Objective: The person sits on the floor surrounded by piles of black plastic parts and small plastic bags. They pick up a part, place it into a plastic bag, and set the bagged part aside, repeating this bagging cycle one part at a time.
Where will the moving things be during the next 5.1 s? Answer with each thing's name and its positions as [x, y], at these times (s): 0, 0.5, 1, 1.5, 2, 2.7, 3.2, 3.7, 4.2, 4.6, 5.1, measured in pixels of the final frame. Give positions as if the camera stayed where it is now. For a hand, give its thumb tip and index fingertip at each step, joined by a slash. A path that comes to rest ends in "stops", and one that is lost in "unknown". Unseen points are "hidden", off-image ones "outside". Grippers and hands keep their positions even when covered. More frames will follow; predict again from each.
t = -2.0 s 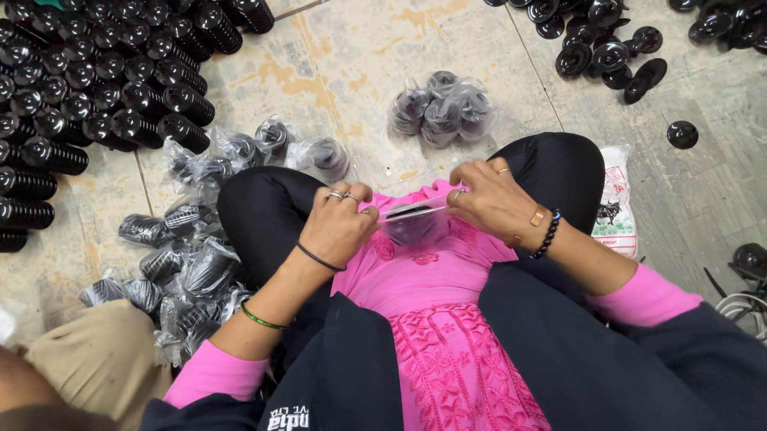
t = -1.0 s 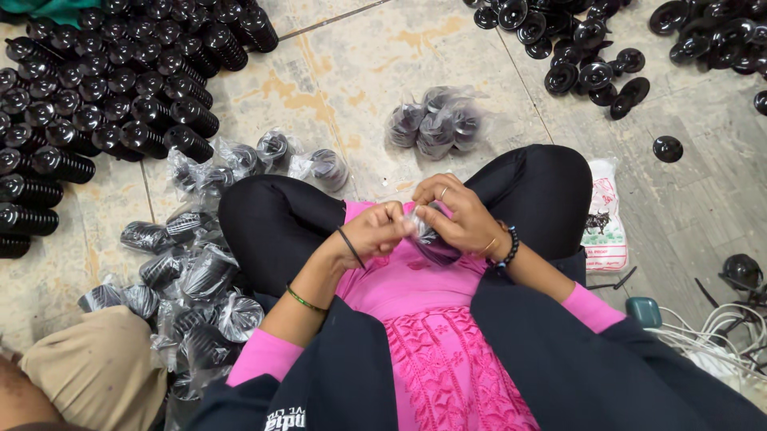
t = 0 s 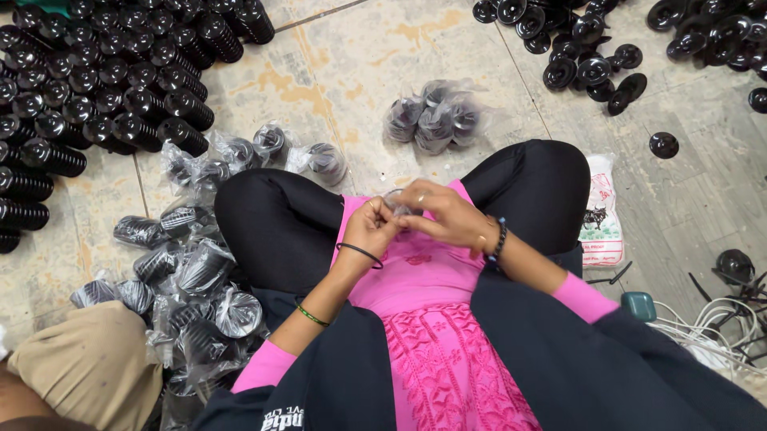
clear bag of stacked black plastic parts: [400, 206] [382, 201] [399, 209] [401, 220] [398, 211] [395, 214] [404, 196] [400, 200] [388, 183] [391, 196] [416, 237]
left hand: [404, 219]/[391, 222] [381, 195]/[386, 202] [400, 226]/[388, 230] [399, 234]/[387, 237] [395, 219]/[387, 222] [394, 218]/[382, 220] [401, 211]/[395, 213] [391, 195]/[382, 202] [383, 200]/[373, 204] [381, 194]/[381, 203] [407, 216]/[414, 221]
right hand: [402, 222]/[396, 204] [409, 241]/[405, 232] [412, 224]/[411, 220] [406, 246]/[397, 201] [401, 226]/[400, 219] [402, 229]/[405, 225] [410, 212]/[413, 205] [402, 206]/[397, 192] [409, 186]/[413, 187] [404, 220]/[403, 215] [418, 211]/[417, 206]

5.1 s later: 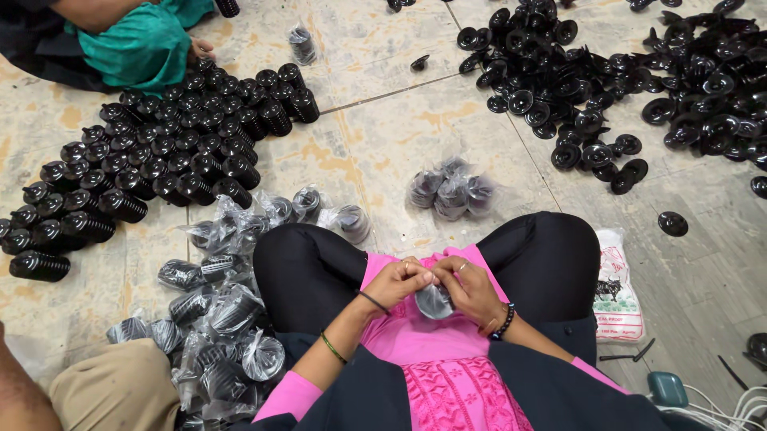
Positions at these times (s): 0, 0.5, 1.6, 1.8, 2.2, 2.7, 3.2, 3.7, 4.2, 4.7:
clear bag of stacked black plastic parts: [434, 299] [427, 293] [428, 295] [425, 285] [419, 274] [268, 374] hidden hidden hidden hidden
clear bag of stacked black plastic parts: [424, 188] [424, 188] [424, 188] [424, 188] [424, 188] [424, 188] [427, 192] [401, 203] [426, 259] [428, 249]
left hand: [426, 278]/[433, 283] [426, 279]/[426, 273] [424, 273]/[426, 266] [420, 273]/[422, 268] [413, 254]/[418, 251] [255, 367]/[250, 355] [437, 214]/[411, 163] [395, 195]/[403, 198] [407, 241]/[427, 259] [417, 241]/[414, 244]
right hand: [437, 273]/[436, 269] [430, 279]/[430, 274] [431, 273]/[430, 270] [430, 271]/[428, 264] [427, 263]/[429, 254] [404, 223]/[409, 224] [430, 212]/[439, 192] [423, 204]/[421, 191] [418, 264]/[423, 246] [421, 249]/[427, 230]

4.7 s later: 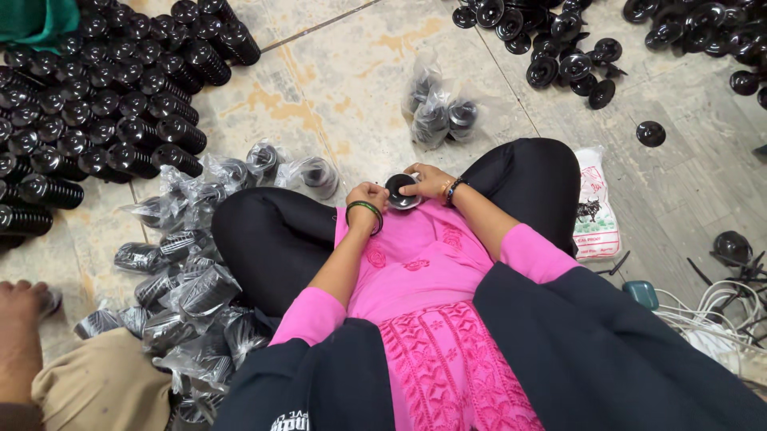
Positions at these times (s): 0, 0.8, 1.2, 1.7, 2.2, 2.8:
clear bag of stacked black plastic parts: [403, 192] [402, 192] [400, 202] [390, 206] [393, 198] [389, 209]
left hand: [391, 185]/[387, 188] [381, 188]/[375, 184] [380, 206]/[381, 196] [369, 216]/[381, 204] [380, 223]/[372, 218] [379, 233]/[365, 235]
right hand: [396, 192]/[400, 172] [428, 182]/[429, 171] [432, 205]/[419, 201] [422, 210]/[416, 208] [423, 189]/[424, 185] [417, 199]/[416, 193]

